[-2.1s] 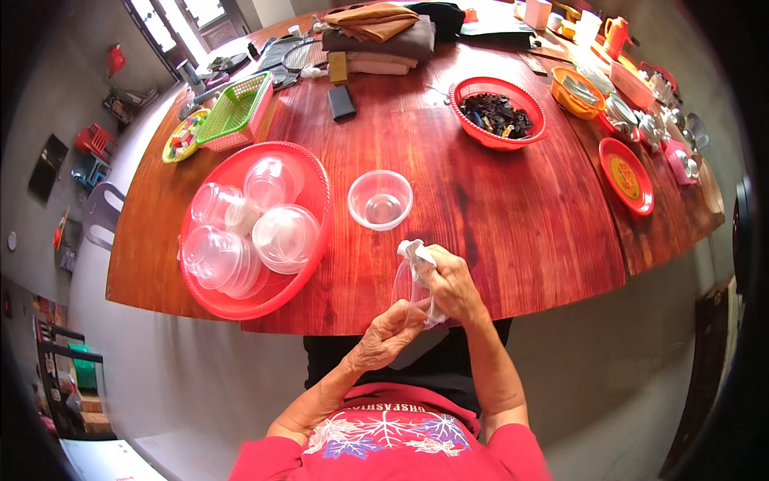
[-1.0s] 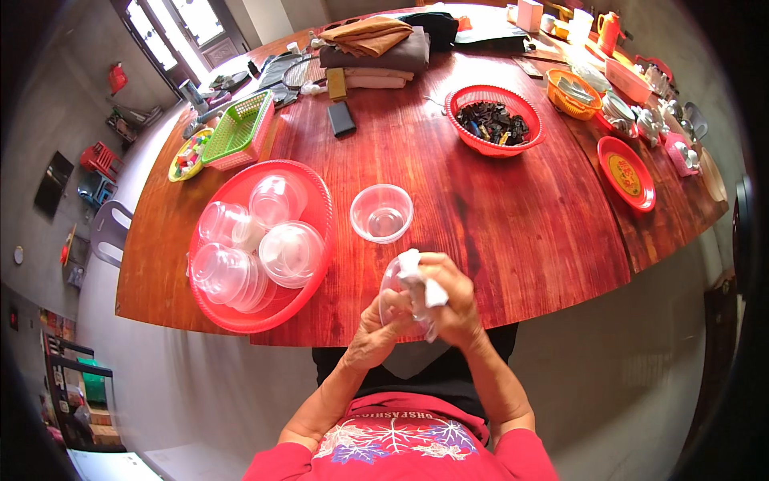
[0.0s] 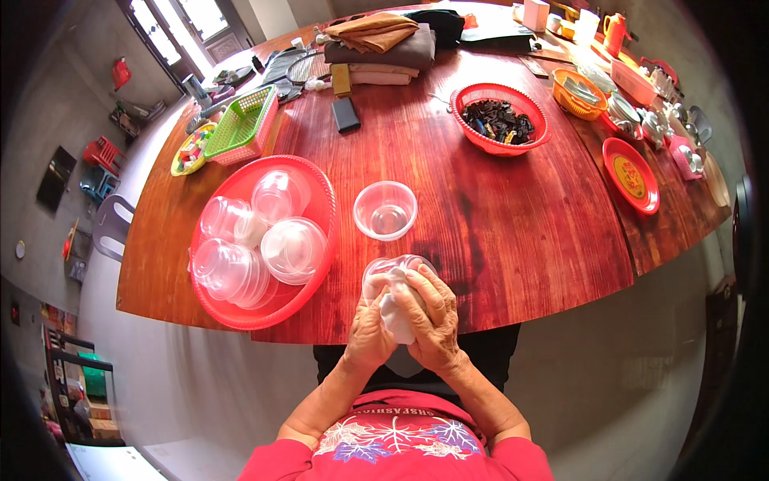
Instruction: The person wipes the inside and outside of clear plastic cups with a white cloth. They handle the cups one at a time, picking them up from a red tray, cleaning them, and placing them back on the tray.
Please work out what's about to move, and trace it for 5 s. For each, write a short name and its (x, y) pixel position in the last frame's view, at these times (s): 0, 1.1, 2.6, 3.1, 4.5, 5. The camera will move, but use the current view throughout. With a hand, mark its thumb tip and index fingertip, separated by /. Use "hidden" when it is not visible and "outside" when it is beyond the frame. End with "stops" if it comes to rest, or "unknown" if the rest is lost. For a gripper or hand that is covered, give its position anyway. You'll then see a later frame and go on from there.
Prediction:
white cloth: (398, 313) (451, 259) (425, 297) (407, 302) (414, 302) (408, 258)
clear plastic cup: (396, 286) (406, 290) (416, 322) (409, 325) (392, 284) (405, 298)
left hand: (381, 294)/(388, 274) (360, 279)/(387, 259) (429, 354)/(434, 322) (421, 361)/(424, 332) (376, 301)/(376, 283) (395, 300)/(410, 289)
right hand: (400, 315)/(400, 288) (454, 264)/(441, 250) (423, 305)/(419, 287) (409, 311)/(403, 289) (411, 308)/(422, 282) (418, 262)/(409, 247)

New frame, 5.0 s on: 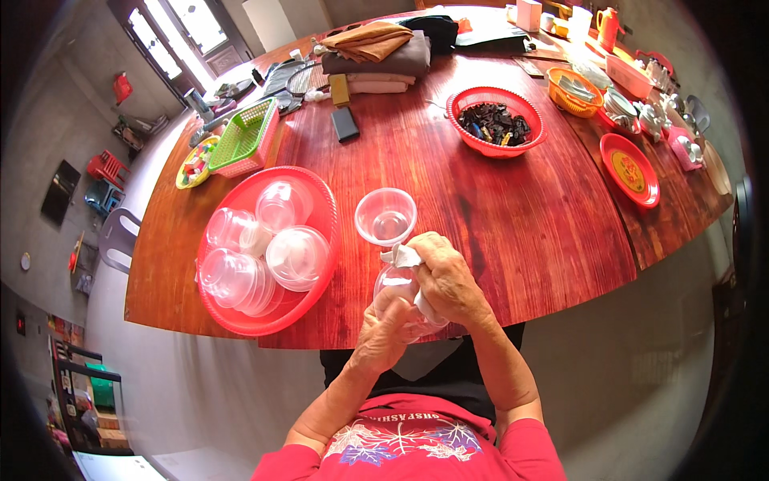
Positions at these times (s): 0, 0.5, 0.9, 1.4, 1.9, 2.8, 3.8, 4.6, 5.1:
white cloth: (407, 262) (380, 301) (454, 259) (443, 269) (409, 280) (396, 317) (393, 300) (390, 309) (381, 305)
clear plastic cup: (406, 301) (406, 279) (408, 291) (410, 280) (408, 290) (405, 302) (403, 306) (397, 302) (397, 304)
left hand: (395, 303)/(410, 292) (354, 270)/(405, 254) (360, 280)/(380, 259) (409, 291)/(385, 254) (387, 286)/(401, 258) (365, 275)/(394, 258) (358, 282)/(397, 271) (347, 283)/(395, 277) (354, 283)/(396, 275)
right hand: (418, 265)/(408, 251) (388, 331)/(379, 311) (458, 272)/(459, 252) (443, 269)/(446, 253) (414, 301)/(408, 272) (405, 339)/(397, 324) (395, 326)/(396, 310) (383, 323)/(381, 312) (390, 320)/(387, 301)

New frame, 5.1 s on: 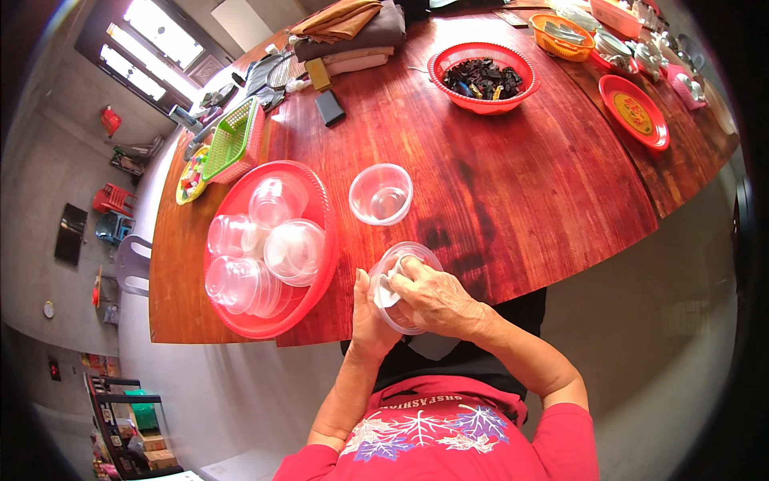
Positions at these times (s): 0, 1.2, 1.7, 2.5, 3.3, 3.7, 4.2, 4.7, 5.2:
white cloth: (388, 289) (420, 265) (410, 294) (434, 250) (421, 269) (429, 276) (419, 277) (409, 276) (399, 296)
clear plastic cup: (405, 286) (410, 292) (414, 296) (414, 296) (406, 316) (400, 292) stops
right hand: (400, 304)/(394, 284) (402, 300)/(392, 280) (407, 322)/(410, 317) (413, 263)/(421, 240) (412, 281)/(411, 264) (415, 285)/(434, 272) (410, 304)/(400, 277) (393, 303)/(386, 283) (397, 319)/(391, 305)

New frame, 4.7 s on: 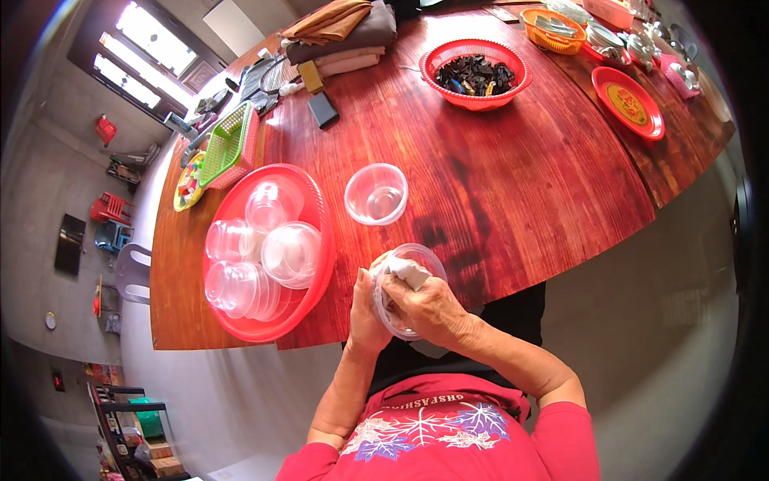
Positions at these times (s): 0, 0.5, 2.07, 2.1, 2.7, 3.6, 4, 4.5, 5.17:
white cloth: (406, 274) (397, 294) (417, 282) (418, 277) (427, 294) (442, 273) stops
clear plastic cup: (406, 291) (403, 291) (411, 292) (409, 289) (223, 254) (278, 199) (271, 204) stops
left hand: (354, 270)/(400, 259) (348, 270)/(398, 256) (379, 275)/(410, 244) (380, 276)/(405, 243) (255, 265)/(218, 228) (276, 201)/(264, 185) (269, 200)/(248, 190) (328, 193)/(311, 163) (405, 218)/(397, 219)
right hand: (391, 302)/(382, 282) (396, 318)/(389, 304) (420, 293)/(407, 279) (419, 292)/(406, 276) (444, 303)/(427, 293) (448, 277)/(444, 266) (448, 277)/(444, 267) (447, 283)/(443, 267) (442, 283)/(439, 266)

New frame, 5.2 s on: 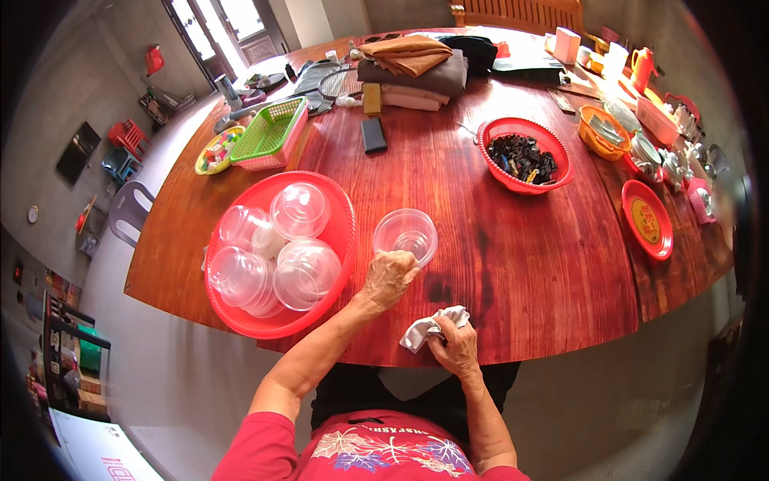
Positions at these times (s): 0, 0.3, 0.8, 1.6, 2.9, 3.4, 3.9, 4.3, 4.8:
white cloth: (431, 327) (433, 326) (454, 316) (423, 289) (426, 290) (430, 310) (434, 289) (440, 310) (442, 330)
clear plastic cup: (405, 237) (398, 230) (401, 237) (414, 307) (422, 331) (419, 334) (416, 327) (413, 323) (399, 314)
left hand: (419, 267)/(411, 265) (416, 252)/(414, 247) (409, 270)/(419, 252) (423, 333)/(424, 310) (427, 371)/(436, 347) (429, 374)/(432, 331) (427, 363)/(429, 343) (423, 359)/(425, 332) (398, 330)/(392, 318)
right hand: (432, 335)/(435, 320) (433, 333)/(436, 319) (458, 322)/(458, 309) (412, 300)/(411, 282) (420, 302)/(420, 289) (417, 336)/(416, 319) (421, 309)/(421, 295) (430, 328)/(425, 315) (429, 343)/(426, 334)

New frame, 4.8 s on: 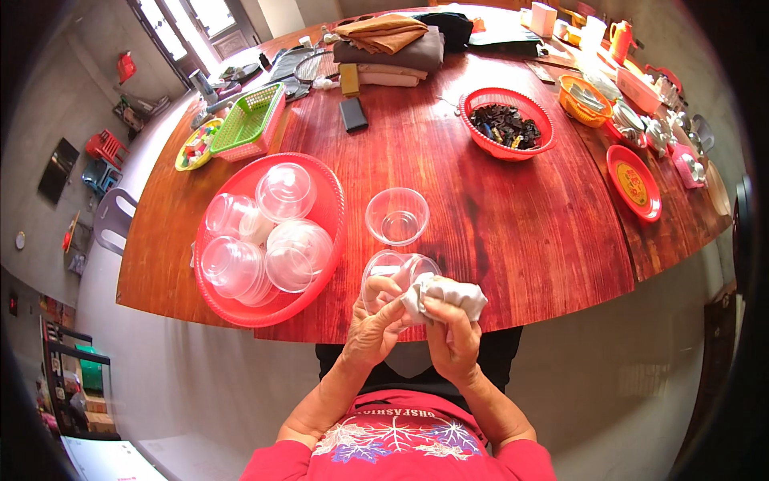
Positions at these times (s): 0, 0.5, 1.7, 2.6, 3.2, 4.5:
white cloth: (445, 297) (450, 265) (441, 258) (455, 279) (429, 306) (441, 268)
clear plastic cup: (399, 285) (396, 290) (417, 296) (397, 270) (405, 270) (427, 307)
left hand: (400, 302)/(392, 290) (385, 302)/(383, 293) (403, 306)/(415, 314) (361, 267)/(390, 245) (367, 275)/(388, 250) (421, 331)/(438, 312)
right hand: (433, 312)/(430, 302) (441, 278)/(441, 264) (446, 253)/(438, 254) (429, 299)/(442, 267) (409, 321)/(404, 314) (432, 284)/(432, 270)

